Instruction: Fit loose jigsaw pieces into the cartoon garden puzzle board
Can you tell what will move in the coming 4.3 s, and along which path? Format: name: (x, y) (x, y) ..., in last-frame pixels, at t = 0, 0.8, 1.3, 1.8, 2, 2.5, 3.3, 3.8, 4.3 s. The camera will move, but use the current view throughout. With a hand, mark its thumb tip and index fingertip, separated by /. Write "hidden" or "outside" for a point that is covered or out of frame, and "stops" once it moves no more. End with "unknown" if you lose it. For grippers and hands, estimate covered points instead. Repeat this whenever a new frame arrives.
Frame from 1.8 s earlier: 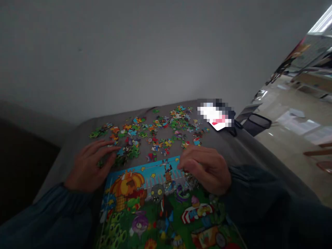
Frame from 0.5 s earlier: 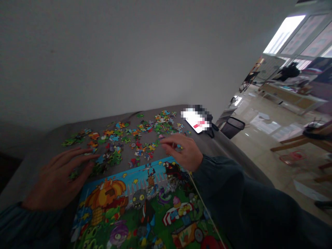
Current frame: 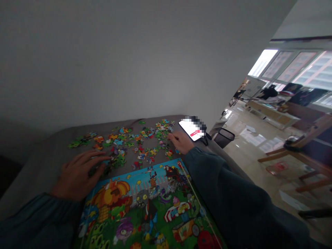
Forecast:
orange jigsaw piece: hidden hidden hidden (93, 151) (84, 149) (78, 148) (83, 150) (92, 153) (99, 209)
blue and white jigsaw piece: hidden hidden hidden hidden hidden (115, 137) (92, 208) (91, 218) (91, 218)
left hand: (103, 164)/(108, 160) (104, 163)/(113, 159) (105, 161)/(113, 155) (95, 154)/(98, 151) (83, 151)/(84, 150) (73, 149)/(76, 149) (80, 151)/(82, 151) (88, 156)/(91, 152) (98, 211)/(103, 206)
right hand: (168, 135)/(168, 142) (142, 132)/(141, 132) (133, 134)/(134, 131) (129, 132)/(126, 130) (127, 132)/(123, 128) (119, 140)/(114, 136) (96, 228)/(96, 210) (126, 191)/(114, 175) (172, 164)/(165, 164)

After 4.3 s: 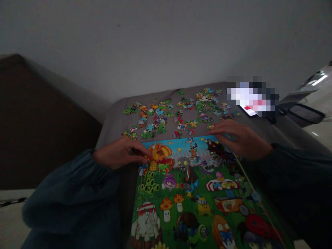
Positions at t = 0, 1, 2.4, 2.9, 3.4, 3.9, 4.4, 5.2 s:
orange jigsaw piece: (148, 159) (154, 154) (153, 158) (153, 156) (153, 155) (153, 152) stops
left hand: (148, 160)/(151, 158) (154, 156)/(151, 156) (153, 160)/(156, 138) (150, 168)/(151, 154) (151, 163)/(151, 154) (153, 153)/(151, 131) (146, 135)/(143, 127) (178, 159)/(182, 154)
right hand: (217, 136)/(207, 135) (218, 141)/(208, 140) (219, 140)/(209, 141) (219, 140)/(209, 141) (219, 141)/(209, 141) (219, 141)/(209, 142) (219, 140)/(209, 142) (213, 153)/(202, 146)

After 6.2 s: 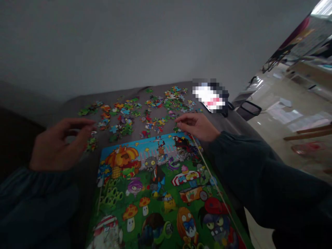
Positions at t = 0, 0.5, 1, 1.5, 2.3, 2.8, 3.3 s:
multicolored jigsaw piece: hidden (145, 134) (191, 178) (191, 181) hidden hidden hidden
purple and red jigsaw piece: hidden hidden (149, 125) (156, 127) (233, 215) (240, 221) (242, 223)
left hand: (88, 124)/(88, 122) (143, 136)/(142, 132) (192, 174)/(192, 175) (159, 131)/(154, 125) (221, 218)/(226, 205) (227, 220)/(230, 211) (237, 226)/(234, 218)
right hand: (176, 126)/(173, 125) (171, 121)/(169, 119) (176, 116)/(172, 117) (176, 119)/(172, 121) (175, 120)/(171, 120) stops

